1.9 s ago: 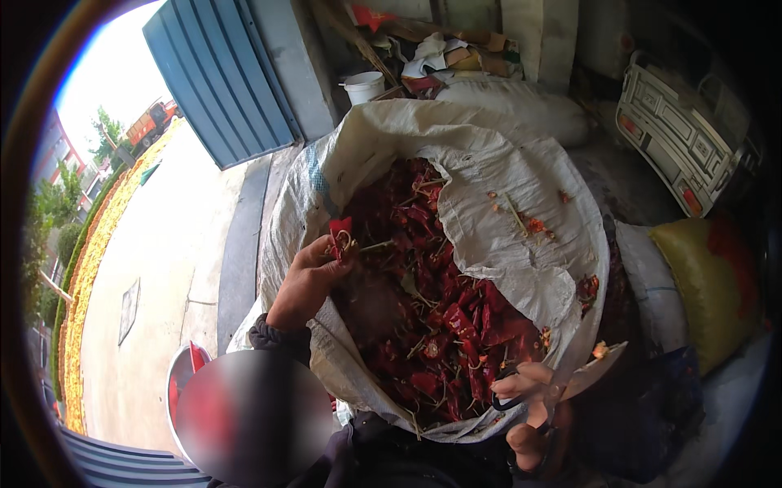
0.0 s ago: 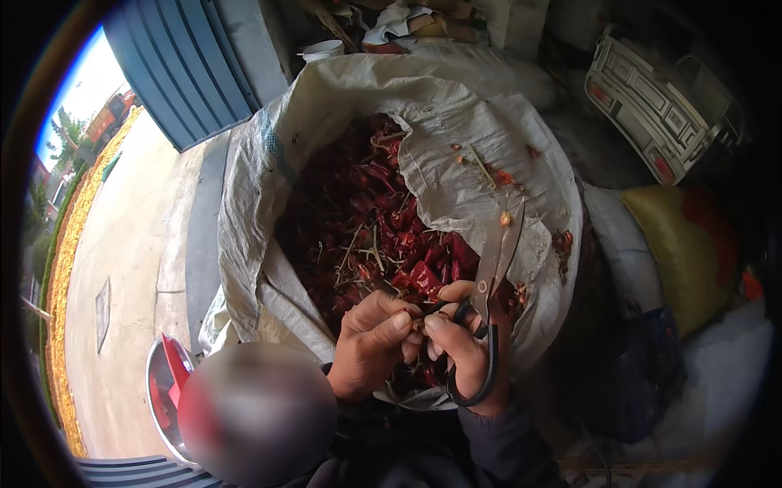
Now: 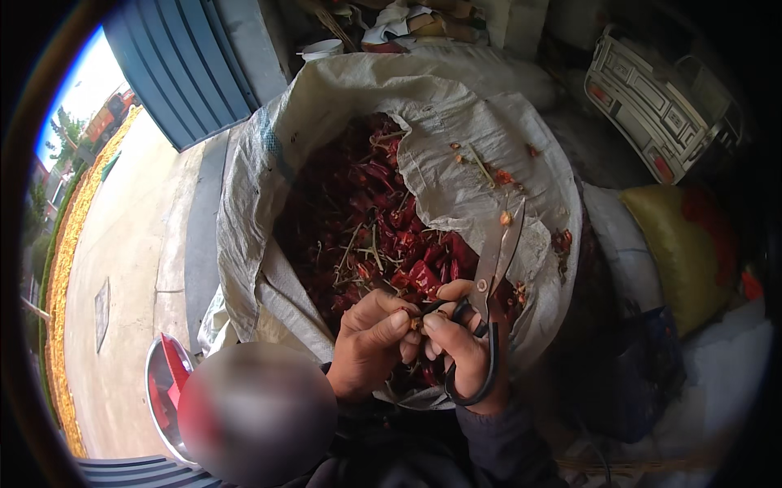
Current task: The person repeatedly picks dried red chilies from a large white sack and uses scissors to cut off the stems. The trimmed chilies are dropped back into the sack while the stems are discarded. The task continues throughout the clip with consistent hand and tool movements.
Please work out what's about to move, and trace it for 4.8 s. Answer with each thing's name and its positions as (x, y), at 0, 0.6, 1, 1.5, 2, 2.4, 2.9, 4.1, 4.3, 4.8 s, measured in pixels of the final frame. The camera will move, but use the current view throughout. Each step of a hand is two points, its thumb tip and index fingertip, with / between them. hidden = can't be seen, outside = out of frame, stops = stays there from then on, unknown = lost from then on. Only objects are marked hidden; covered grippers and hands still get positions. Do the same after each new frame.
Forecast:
black-handled scissors: (481, 289) (657, 315) (590, 304) (542, 288) (574, 298) (584, 332) (507, 261) (583, 314) (568, 324) (466, 317)
bunch of chili stems and scraps: hidden hidden hidden hidden hidden (297, 201) (362, 277) (539, 246) (568, 241) (568, 241)
dried red chili: hidden hidden hidden hidden hidden (356, 175) (428, 272) (514, 286) (489, 287) (417, 301)
left hand: (399, 314)/(409, 312) (217, 321)/(216, 311) (351, 277)/(348, 231) (313, 208)/(305, 195) (329, 209)/(326, 203) (306, 200)/(307, 190) (373, 283)/(378, 263) (501, 142)/(472, 107) (438, 281)/(440, 277) (396, 295)/(404, 255)
right hand: (434, 316)/(443, 290) (605, 310)/(611, 293) (576, 277)/(593, 266) (522, 294)/(539, 276) (541, 297)/(557, 286) (541, 322)/(565, 304) (445, 275)/(468, 258) (528, 302)/(555, 286) (502, 305)/(532, 290) (409, 318)/(436, 303)

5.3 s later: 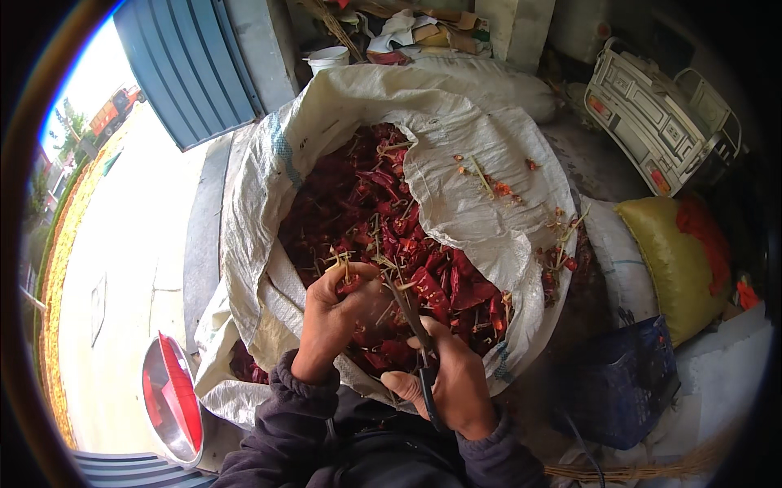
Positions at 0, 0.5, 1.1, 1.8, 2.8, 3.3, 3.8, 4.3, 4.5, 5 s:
black-handled scissors: (419, 332) (410, 344) (427, 339) (433, 338) (513, 329) (407, 338) (409, 343) (406, 339) (402, 336) (414, 327)
dried red chili: (353, 283) (378, 289) (389, 279) (404, 278) (358, 238) (365, 282) (371, 291) (371, 286) (375, 285) (370, 277)
left hand: (373, 284)/(375, 272) (379, 315)/(372, 256) (399, 271)/(405, 270) (381, 263)/(402, 264) (348, 253)/(356, 247) (355, 283)/(363, 268) (361, 292)/(371, 276) (362, 280)/(367, 279) (365, 274)/(370, 276) (372, 285)/(362, 260)
right hand: (383, 371)/(414, 323) (385, 373)/(414, 347) (403, 345)/(425, 326) (419, 379)/(400, 366) (465, 346)/(478, 313) (379, 386)/(398, 344) (382, 360)/(404, 348) (380, 356)/(395, 346) (374, 358)/(386, 351) (388, 336)/(406, 329)

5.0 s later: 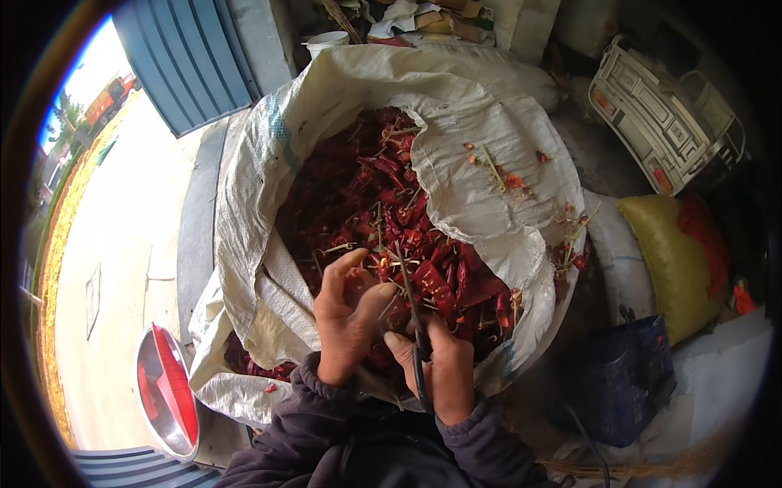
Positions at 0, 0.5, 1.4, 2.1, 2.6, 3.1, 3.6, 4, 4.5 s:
black-handled scissors: (417, 325) (410, 328) (472, 344) (612, 342) (445, 339) (421, 342) (414, 345) (507, 311) (424, 344)
dried red chili: (370, 271) (371, 270) (311, 289) hidden hidden hidden hidden hidden hidden
dried red chili: hidden hidden hidden hidden (361, 263) (377, 280) (383, 270) (361, 268) (374, 287)
left hand: (373, 280)/(362, 252) (372, 281)/(371, 269) (301, 289)/(311, 292) (342, 258)/(344, 241) (381, 276)/(372, 267) (387, 300)/(392, 274) (385, 275)/(393, 264) (355, 272)/(370, 260) (365, 285)/(374, 284)
right hand: (390, 334)/(408, 326) (391, 340)/(409, 330) (437, 370)/(436, 362) (645, 380)/(614, 293) (418, 372)/(453, 329) (397, 363)/(424, 348) (381, 364)/(402, 349) (468, 348)/(475, 316) (388, 383)/(427, 330)

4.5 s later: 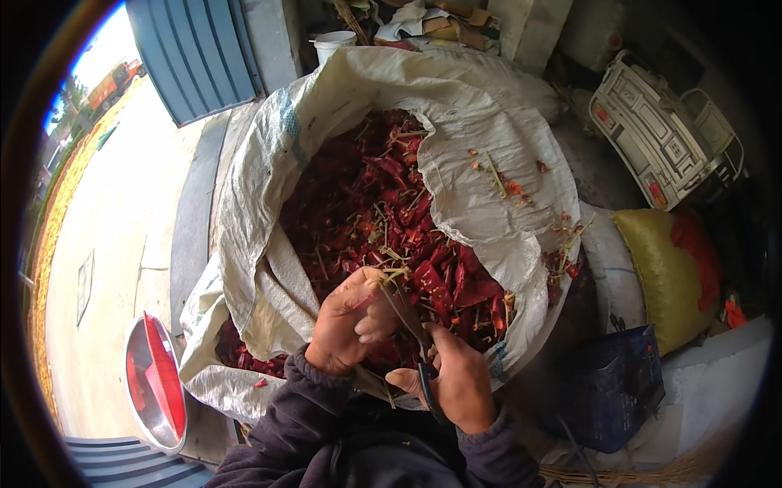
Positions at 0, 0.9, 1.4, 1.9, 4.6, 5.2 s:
black-handled scissors: (423, 342) (427, 335) (595, 306) (607, 331) (411, 343) (602, 324)
dried red chili: (376, 283) (401, 269) (355, 260) (341, 231) hidden hidden
dried red chili: hidden hidden hidden hidden (384, 296) (338, 218)
left hand: (368, 281)/(377, 281) (402, 277)/(404, 269) (344, 261)/(352, 254) (334, 223)/(340, 218) (381, 287)/(390, 294) (346, 216)/(347, 223)
right hand: (386, 379)/(425, 328) (398, 343)/(415, 326) (622, 330)/(567, 289) (653, 353)/(619, 288) (401, 366)/(392, 361) (637, 343)/(591, 281)

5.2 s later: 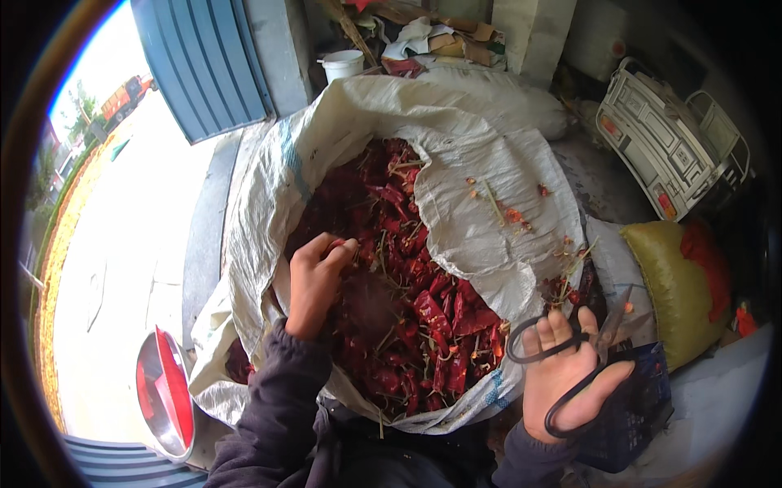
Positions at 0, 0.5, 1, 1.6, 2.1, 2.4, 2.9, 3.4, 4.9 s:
black-handled scissors: (599, 351) (582, 367) (432, 351) (558, 339) (444, 359) (433, 360) (431, 350) (515, 312) (594, 354)
dried red chili: hidden hidden (383, 303) (376, 306) (385, 292) (382, 293) (383, 287) (410, 275) hidden
left hand: (348, 245)/(349, 251) (361, 222)/(355, 211) (390, 316)/(390, 297) (384, 315)/(380, 305) (386, 304)/(390, 286) (379, 308)/(385, 284) (377, 302)/(384, 275) (395, 287)/(399, 275) (376, 248)/(370, 231)
right hand: (634, 370)/(589, 308) (534, 408)/(558, 345) (411, 372)/(448, 345) (530, 373)/(522, 322) (422, 388)/(455, 354) (416, 389)/(447, 354) (410, 380)/(446, 343) (477, 327)/(491, 305) (624, 369)/(565, 342)

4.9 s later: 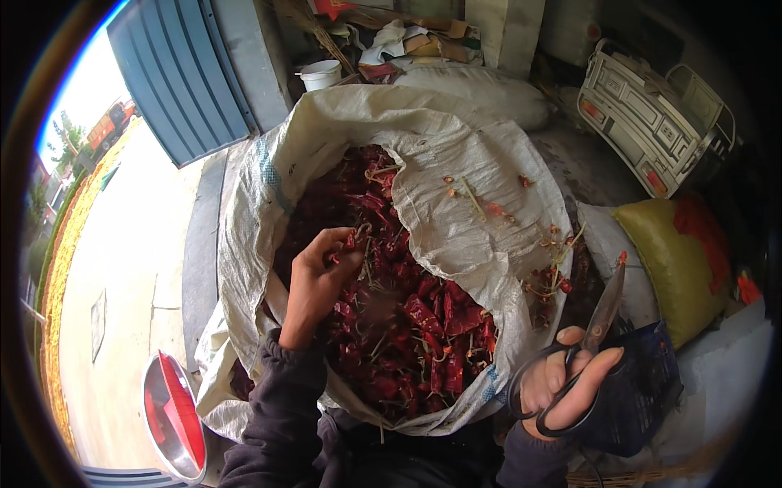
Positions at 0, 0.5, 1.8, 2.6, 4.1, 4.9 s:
black-handled scissors: (590, 342) (470, 356) (473, 345) (483, 337) (570, 310) (492, 341)
dried red chili: (348, 244) (390, 283) (393, 293) (422, 272) (410, 288) hidden
left hand: (362, 256)/(355, 240) (395, 293)/(390, 279) (406, 292)/(411, 287) (427, 275)/(434, 276) (419, 288)/(424, 290) (247, 378)/(223, 351)
right hand: (623, 354)/(560, 332) (432, 402)/(480, 339) (436, 387)/(483, 330) (469, 373)/(501, 324) (542, 318)/(545, 287) (468, 381)/(466, 324)

